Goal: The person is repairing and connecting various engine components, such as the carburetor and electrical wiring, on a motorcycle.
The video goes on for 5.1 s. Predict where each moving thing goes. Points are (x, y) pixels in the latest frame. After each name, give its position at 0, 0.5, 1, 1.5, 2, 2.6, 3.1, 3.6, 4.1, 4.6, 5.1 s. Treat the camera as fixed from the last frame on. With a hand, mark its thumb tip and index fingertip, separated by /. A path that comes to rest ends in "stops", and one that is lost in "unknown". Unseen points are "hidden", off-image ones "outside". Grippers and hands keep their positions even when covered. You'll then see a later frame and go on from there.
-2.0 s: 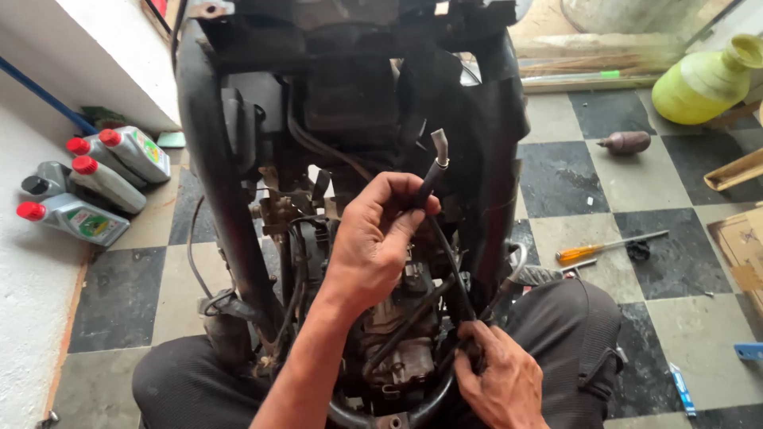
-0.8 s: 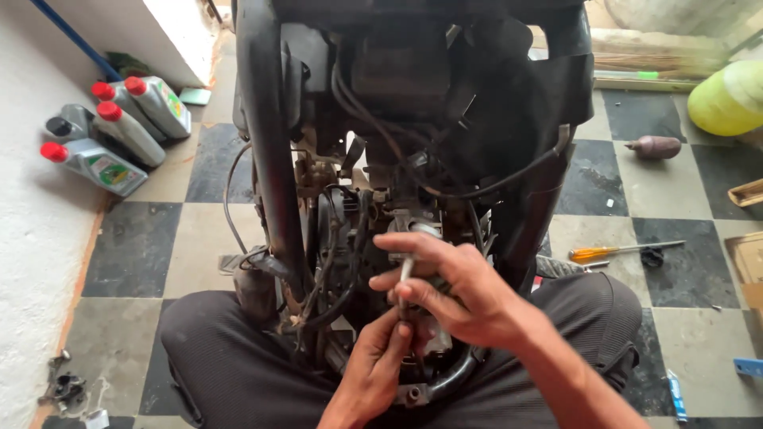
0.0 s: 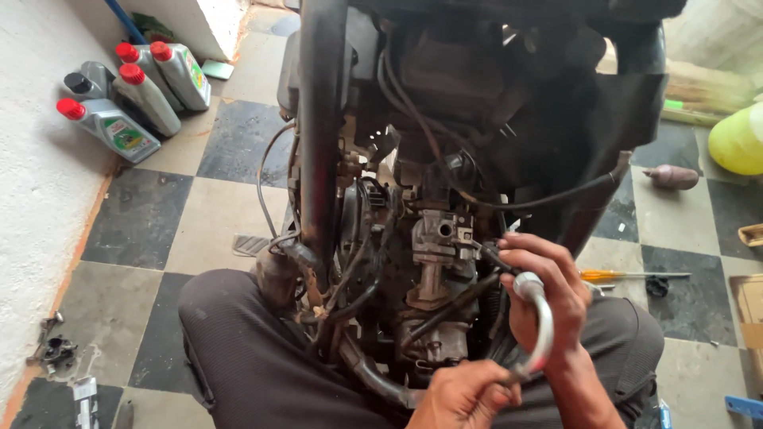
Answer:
throttle cable with curved silver tube, spring and slide: (545, 319) (490, 252) (479, 242) (468, 244) (459, 254) (468, 260) (472, 251) (466, 245) (461, 245) (449, 239) (449, 237)
left hand: (513, 400)/(518, 400) (457, 317)/(471, 300) (447, 318)/(455, 292) (451, 326)/(448, 299) (460, 334)/(453, 306) (449, 231)/(452, 231) (466, 235)/(482, 212) (460, 230)/(473, 208) (451, 230)/(465, 208) (455, 223)/(465, 203) (456, 219)/(466, 202)
right hand: (499, 266)/(508, 255) (461, 220)/(463, 212) (447, 221)/(449, 209) (436, 229)/(439, 213) (436, 238)/(425, 221) (454, 249)/(447, 223) (453, 243)/(461, 217) (450, 234)/(457, 213) (444, 238)/(455, 217) (449, 232)/(457, 214) (448, 228)/(458, 214)

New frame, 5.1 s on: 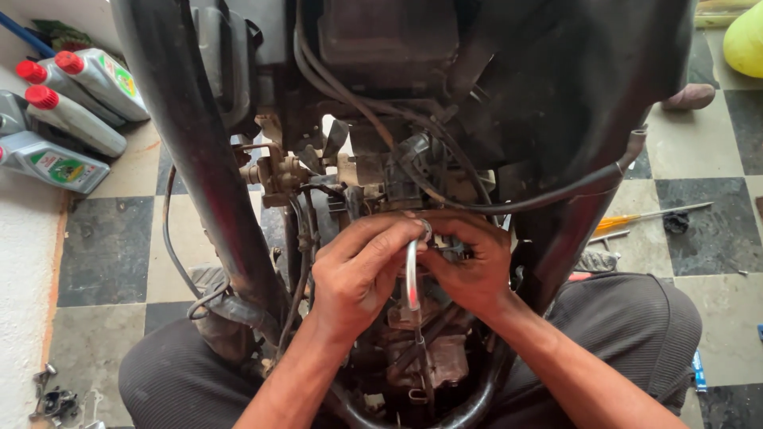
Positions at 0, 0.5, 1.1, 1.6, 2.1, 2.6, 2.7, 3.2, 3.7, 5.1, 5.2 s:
left hand: (414, 241)/(418, 222) (415, 240)/(415, 220) (407, 243)/(408, 219) (400, 243)/(399, 224) (417, 240)/(411, 222) (411, 238)/(412, 222) (411, 238)/(412, 222) (419, 239)/(415, 222) stops
right hand: (413, 243)/(421, 222) (413, 244)/(418, 234) (415, 239)/(419, 238) (405, 260)/(412, 231) (410, 242)/(422, 224) (418, 248)/(409, 221) (414, 249)/(407, 220) (408, 247)/(412, 221) (419, 245)/(410, 224) (418, 257)/(419, 224) (423, 248)/(420, 222)

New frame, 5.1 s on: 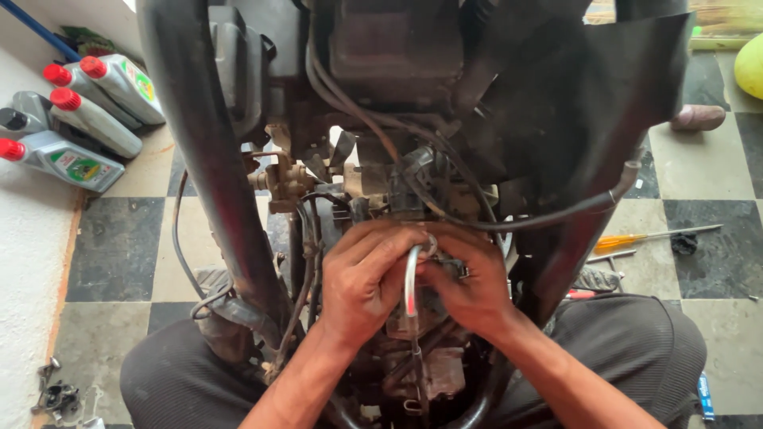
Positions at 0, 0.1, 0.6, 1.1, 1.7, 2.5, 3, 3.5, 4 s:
throttle cable with curved silver tube, spring and slide: (411, 269) (411, 269) (409, 277) (409, 270) (426, 279) (536, 298) (536, 317) (506, 312) (490, 300)
left hand: (421, 253)/(419, 231) (420, 252)/(416, 231) (411, 258)/(406, 236) (401, 252)/(398, 228) (407, 288)/(387, 230) (397, 272)/(390, 239) (381, 254)/(378, 208) (403, 271)/(392, 207) (392, 263)/(375, 205)
right hand: (416, 266)/(418, 234) (421, 257)/(419, 232) (417, 254)/(413, 231) (413, 247)/(406, 235) (398, 273)/(412, 239) (498, 255)/(505, 241) (524, 286)/(539, 274) (478, 296)/(493, 276) (465, 264)/(475, 250)

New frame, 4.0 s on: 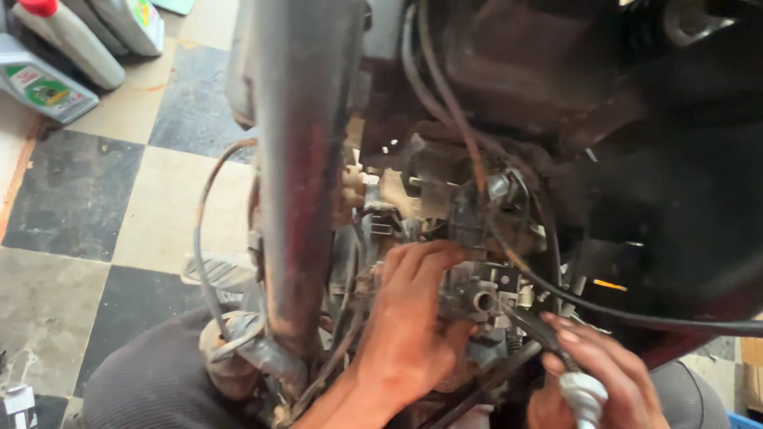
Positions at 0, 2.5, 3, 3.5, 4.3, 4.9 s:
throttle cable with curved silver tube, spring and slide: (584, 403) hidden hidden (543, 338) (575, 334) (556, 330)
left hand: (459, 326)/(458, 256) (469, 257)/(462, 254) (457, 269)/(457, 258) (465, 319)/(457, 245) (455, 329)/(444, 253) (454, 332)/(441, 257)

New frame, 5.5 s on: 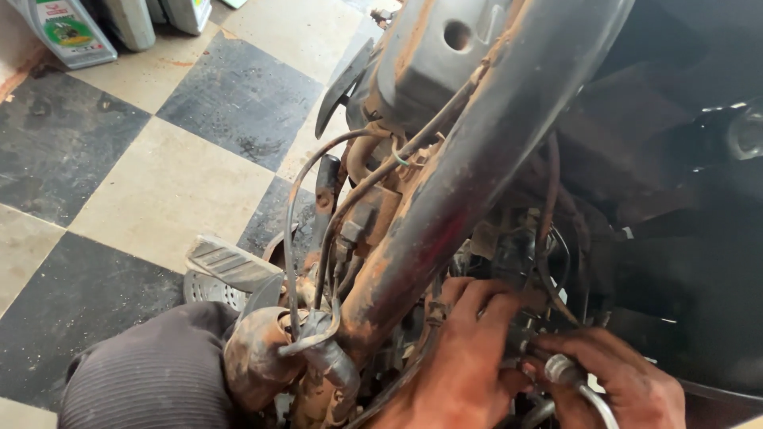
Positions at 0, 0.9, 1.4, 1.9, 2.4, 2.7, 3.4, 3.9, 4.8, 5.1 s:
throttle cable with curved silver tube, spring and slide: (589, 396) (602, 411) (595, 415) (599, 407) (612, 409) (609, 409) (610, 409) (610, 415) (631, 416) (638, 425)
left hand: (515, 377)/(527, 299) (545, 391)/(541, 321) (518, 371)/(533, 339) (497, 359)/(525, 295) (499, 354)/(521, 290) (506, 358)/(529, 296) (525, 358)/(540, 320) (522, 362)/(528, 342) (551, 367)/(567, 343) (563, 386)/(576, 351)
right hand: (545, 364)/(543, 343) (571, 384)/(561, 355) (566, 384)/(557, 353) (570, 386)/(553, 350) (547, 365)/(559, 341) (552, 368)/(559, 346) (560, 377)/(551, 343) (570, 380)/(552, 358) (569, 394)/(569, 354) (558, 401)/(590, 360)

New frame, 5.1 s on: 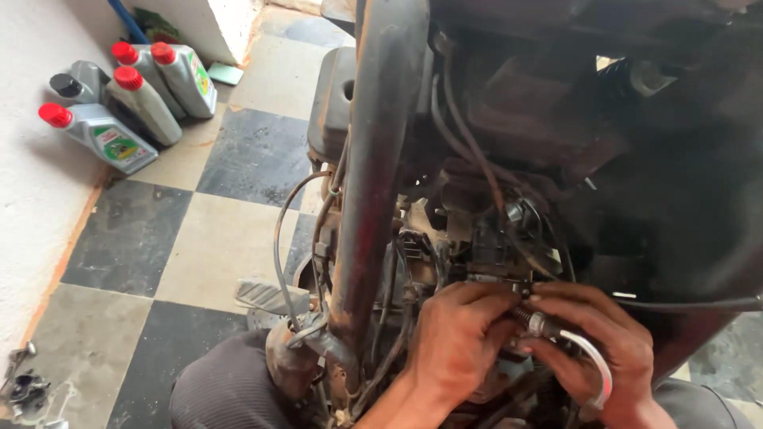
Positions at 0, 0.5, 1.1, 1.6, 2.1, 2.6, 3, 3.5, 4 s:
throttle cable with curved silver tube, spring and slide: (584, 344) (587, 350) (595, 353) (594, 351) (594, 356) (602, 354) (597, 355) (605, 352) (597, 343)
left hand: (511, 326)/(513, 292) (507, 327)/(523, 294) (509, 320)/(512, 257) (451, 299)/(452, 229) (451, 289)/(444, 235) (459, 286)/(457, 245) (465, 282)/(458, 244) (475, 280)/(460, 243) (473, 280)/(456, 240)
right hand: (521, 341)/(537, 298) (519, 343)/(547, 303) (517, 331)/(534, 289) (518, 323)/(517, 299) (517, 324)/(523, 303) (507, 327)/(521, 300) (512, 322)/(528, 293) (524, 328)/(516, 296) (512, 328)/(520, 295)

